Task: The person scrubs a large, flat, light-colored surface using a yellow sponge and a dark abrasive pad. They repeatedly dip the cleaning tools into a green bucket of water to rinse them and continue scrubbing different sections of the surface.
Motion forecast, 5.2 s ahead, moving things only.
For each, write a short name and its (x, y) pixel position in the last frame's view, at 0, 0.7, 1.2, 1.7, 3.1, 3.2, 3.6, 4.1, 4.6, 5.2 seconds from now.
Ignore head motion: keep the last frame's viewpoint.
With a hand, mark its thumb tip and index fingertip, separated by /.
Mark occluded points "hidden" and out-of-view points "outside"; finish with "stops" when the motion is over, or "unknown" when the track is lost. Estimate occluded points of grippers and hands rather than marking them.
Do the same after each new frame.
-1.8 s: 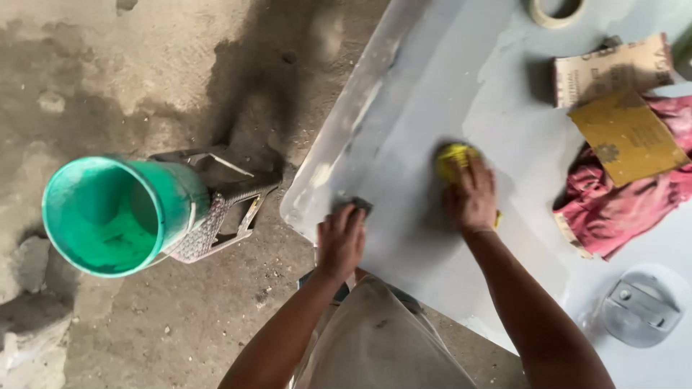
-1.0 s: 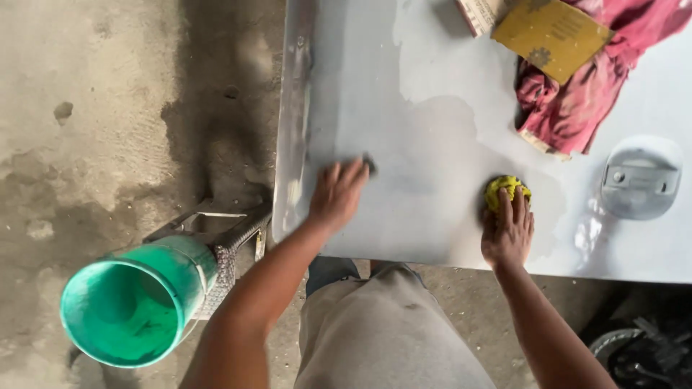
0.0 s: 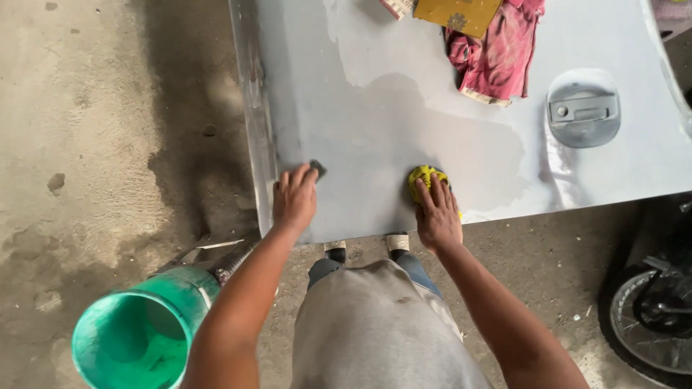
yellow and gray sponge cloth: (428, 186) (478, 161) (480, 162) (480, 159) (412, 180) (368, 188) (347, 182) (361, 176) (412, 190) (396, 196)
dark abrasive pad: (315, 171) (438, 199) (394, 190) (327, 206) (431, 191) (439, 190) (416, 188) (564, 164) (552, 133) (519, 122)
left hand: (316, 191)/(318, 176) (417, 215)/(421, 201) (385, 199)/(382, 189) (334, 209)/(327, 204) (378, 188)/(362, 170) (372, 183)/(355, 163) (356, 209)/(349, 172) (372, 192)/(358, 174) (422, 207)/(409, 183) (412, 207)/(392, 189)
right hand: (415, 206)/(421, 179) (476, 178)/(470, 157) (478, 178)/(470, 158) (479, 175)/(472, 155) (417, 177)/(418, 162) (402, 188)/(405, 169) (412, 211)/(407, 193) (544, 181)/(550, 164) (532, 160)/(523, 144) (508, 148)/(505, 129)

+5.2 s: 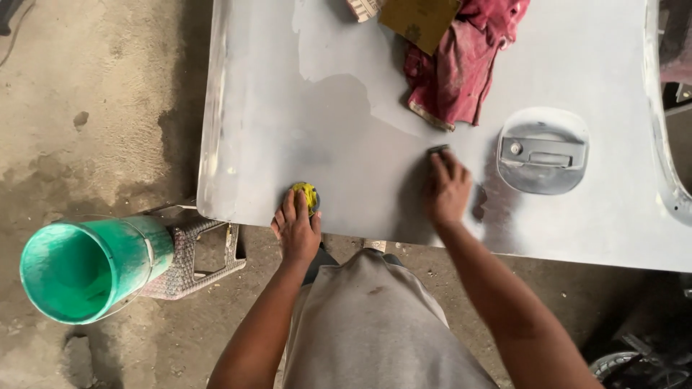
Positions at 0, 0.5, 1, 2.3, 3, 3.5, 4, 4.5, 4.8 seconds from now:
yellow and gray sponge cloth: (304, 200) (306, 195) (264, 169) (260, 157) (261, 159) (264, 161) (303, 46) (260, 165) (315, 192)
dark abrasive pad: (439, 153) (393, 144) (375, 118) (293, 108) (299, 103) (273, 101) (406, 179) (405, 173) (395, 170)
left hand: (318, 214)/(301, 192) (309, 214)/(304, 187) (268, 187)/(262, 160) (261, 176)/(260, 150) (262, 176)/(260, 150) (265, 180)/(266, 154) (313, 72)/(308, 48) (265, 176)/(265, 161) (307, 197)/(307, 183)
right hand: (429, 178)/(429, 158) (384, 171)/(381, 148) (365, 143)/(366, 120) (314, 132)/(298, 116) (318, 132)/(309, 110) (301, 124)/(289, 109) (400, 201)/(402, 182) (398, 193)/(403, 174) (392, 190)/(396, 171)

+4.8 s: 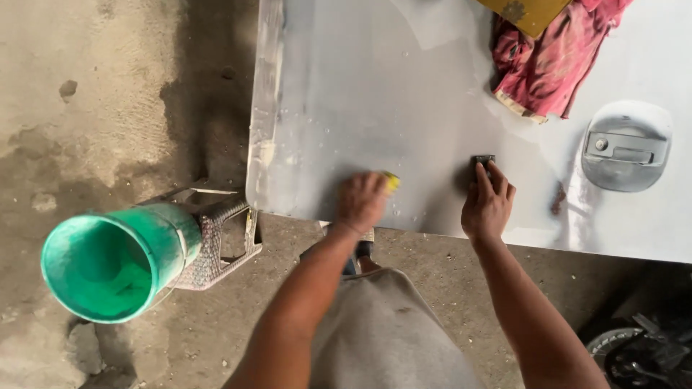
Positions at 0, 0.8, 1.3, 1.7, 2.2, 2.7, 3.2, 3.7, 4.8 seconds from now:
yellow and gray sponge cloth: (385, 184) (239, 220) (186, 290) (125, 338) (122, 330) (151, 283) (135, 281) (117, 279) (175, 254)
dark abrasive pad: (483, 164) (356, 190) (213, 245) (125, 325) (118, 319) hidden hidden hidden hidden
left hand: (375, 189)/(377, 174) (243, 219)/(241, 218) (179, 284)/(185, 268) (113, 348)/(112, 319) (114, 343)/(115, 326) (160, 280)/(165, 274) (192, 246)/(181, 255) (121, 286)/(126, 281) (166, 267)/(171, 263)
right hand: (476, 184)/(480, 165) (369, 208)/(362, 190) (228, 254)/(230, 234) (135, 332)/(131, 313) (131, 324)/(126, 311) (139, 277)/(135, 274) (231, 224)/(232, 218) (153, 245)/(159, 250) (178, 256)/(178, 250)

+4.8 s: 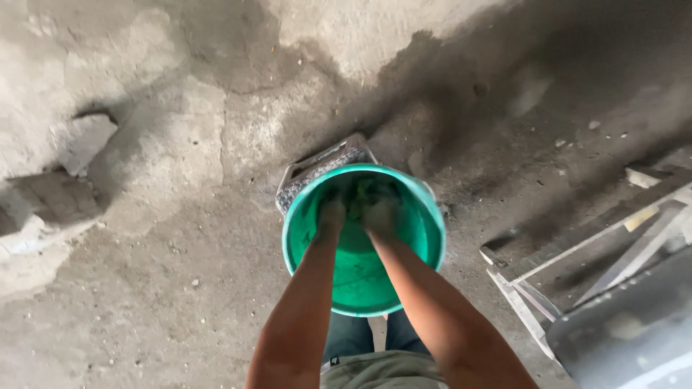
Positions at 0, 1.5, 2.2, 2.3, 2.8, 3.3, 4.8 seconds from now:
yellow and gray sponge cloth: (360, 194) outside outside outside outside hidden outside
dark abrasive pad: hidden (641, 386) outside outside outside outside outside
left hand: (340, 194)/(340, 191) outside (683, 385)/outside (676, 384)/outside outside outside outside
right hand: (362, 202)/(365, 196) (617, 369)/(623, 363) outside outside outside outside outside

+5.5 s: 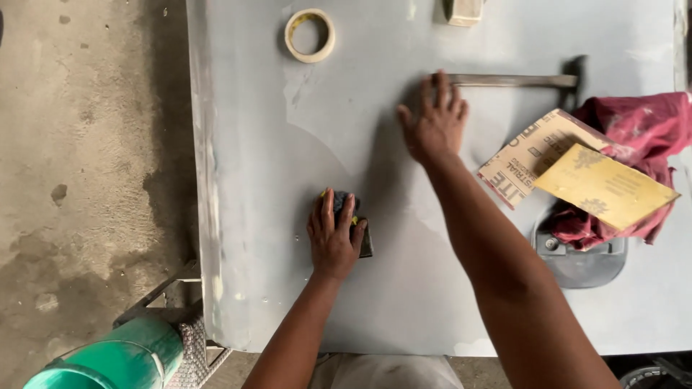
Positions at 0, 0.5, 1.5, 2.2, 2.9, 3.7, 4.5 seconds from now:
yellow and gray sponge cloth: (342, 210) (351, 210) (389, 166) (337, 227) (404, 178) (321, 240) (261, 282)
dark abrasive pad: (364, 242) (364, 242) (364, 242) (396, 210) (437, 200) (443, 193) (322, 140)
roll of masking tape: (309, 36) (323, 30) (547, 67) (547, 79) stops
hammer: (514, 81) (552, 80) stops
left hand: (364, 221)/(351, 195) (384, 236)/(361, 196) (389, 176)/(385, 147) (349, 246)/(341, 226) (415, 206)/(414, 171) (332, 265)/(334, 240) (290, 296)/(278, 277)
right hand: (399, 109)/(426, 77) (333, 85)/(330, 68) (486, 98)/(508, 72) (398, 240)/(396, 225) (430, 222)/(433, 208) (437, 208)/(440, 192) (333, 160)/(327, 153)

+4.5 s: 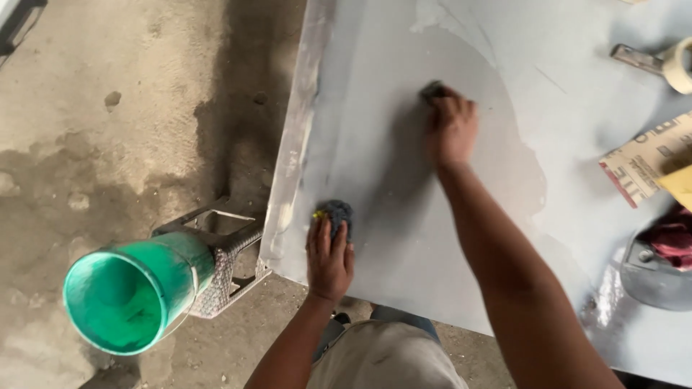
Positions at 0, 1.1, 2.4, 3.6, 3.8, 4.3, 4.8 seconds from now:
yellow and gray sponge cloth: (333, 219) (351, 242) (349, 235) (330, 142) stops
dark abrasive pad: (432, 93) (419, 227) (377, 212) (356, 107) stops
left hand: (350, 244)/(344, 221) (355, 259)/(344, 221) (308, 227)/(291, 178) (324, 114)/(317, 72) (298, 177)/(303, 139) (329, 85)/(322, 48) (294, 203)/(310, 168)
right hand: (431, 118)/(429, 109) (413, 239)/(417, 231) (375, 227)/(379, 218) (350, 122)/(357, 111) stops

